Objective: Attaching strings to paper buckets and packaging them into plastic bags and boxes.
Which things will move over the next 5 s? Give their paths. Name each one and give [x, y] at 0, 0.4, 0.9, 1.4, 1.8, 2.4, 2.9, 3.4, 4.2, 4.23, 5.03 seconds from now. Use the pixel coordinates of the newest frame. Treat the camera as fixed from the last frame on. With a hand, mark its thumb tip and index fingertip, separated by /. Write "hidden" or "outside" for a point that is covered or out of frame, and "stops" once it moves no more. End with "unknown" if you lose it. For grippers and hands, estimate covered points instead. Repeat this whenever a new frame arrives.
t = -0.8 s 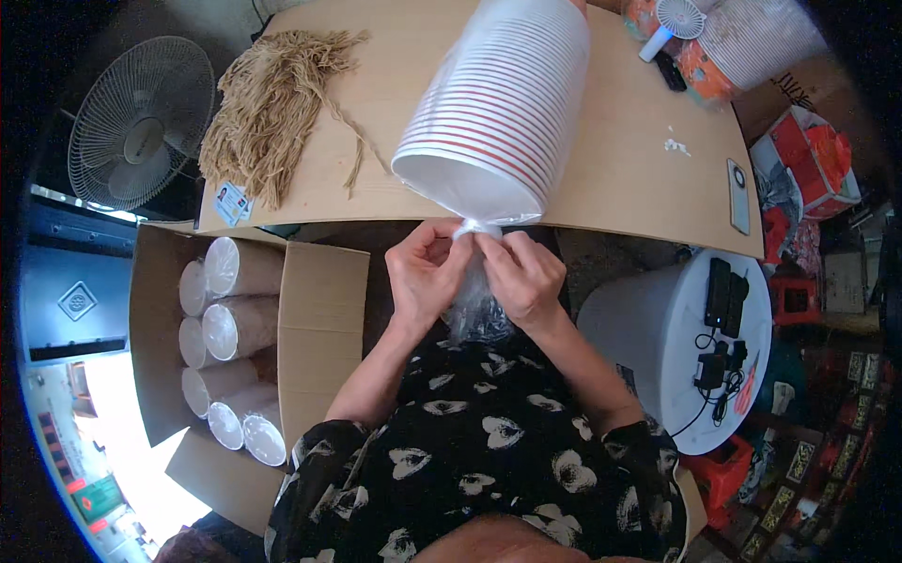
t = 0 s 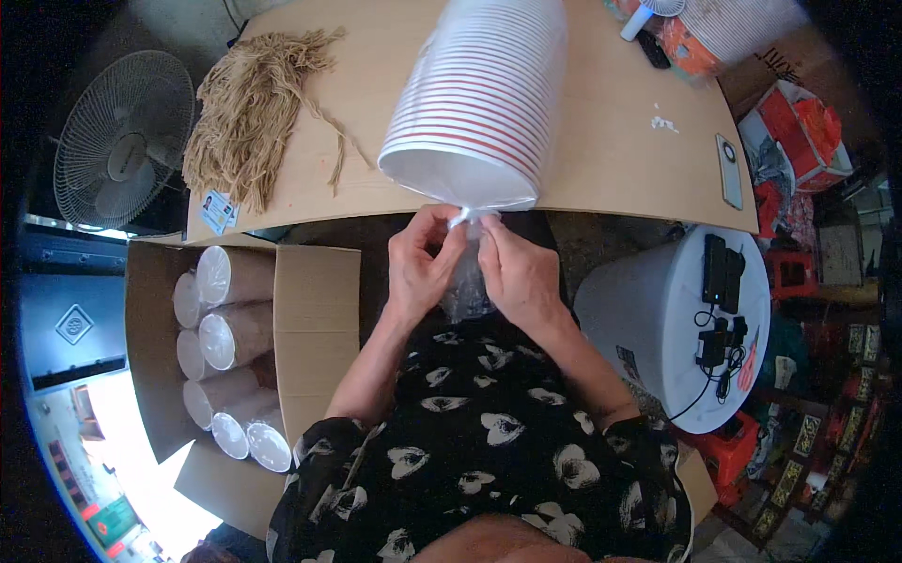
stack of paper buckets in a clear plastic bag: [476, 101] [482, 105] [472, 105] [481, 108] [473, 107] [474, 108] [474, 105] [480, 101] [454, 161] [451, 166] [123, 364]
left hand: [460, 228]/[458, 218] [475, 241]/[472, 232] [459, 230]/[459, 218] [459, 226]/[467, 226] [460, 232]/[456, 218] [451, 240]/[452, 226] [456, 267]/[447, 256] [481, 206]/[490, 224] [434, 302]/[435, 318] [431, 309]/[430, 325] unknown
right hand: [483, 239]/[486, 220] [482, 227]/[482, 226] [477, 232]/[481, 222] [472, 239]/[479, 236] [479, 231]/[469, 233] [474, 240]/[471, 241] [479, 229]/[476, 236] [481, 235]/[483, 235] [602, 82]/[587, 77] [601, 66]/[584, 61] [238, 189]/[231, 198]

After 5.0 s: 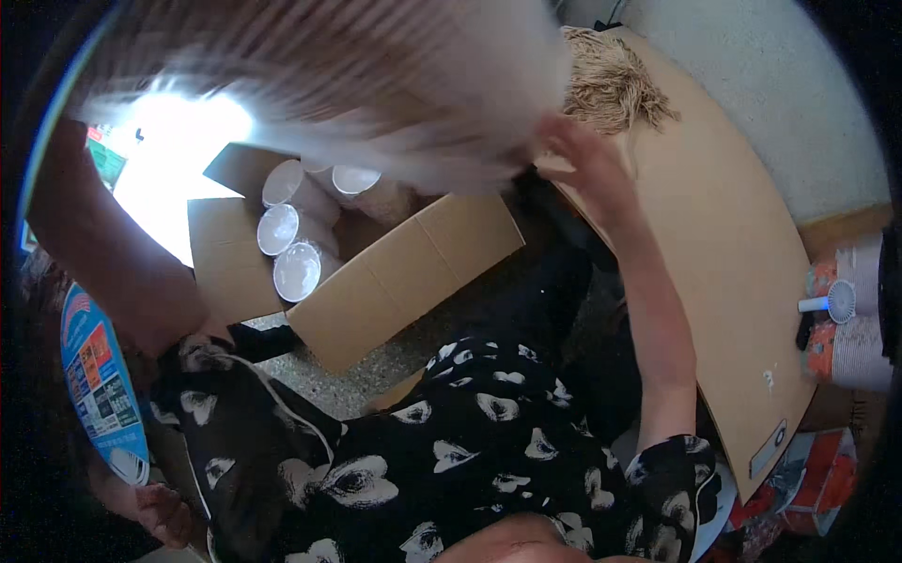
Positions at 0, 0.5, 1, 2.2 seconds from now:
stack of paper buckets in a clear plastic bag: [331, 84] [275, 186] [290, 212] [335, 221]
left hand: [137, 60]/[129, 36] [189, 135]/[203, 146] [219, 178]/[233, 191] [399, 142]/[400, 137]
right hand: [578, 132]/[554, 125] [605, 318]/[597, 311] [617, 326]/[608, 324] [596, 369]/[593, 365]

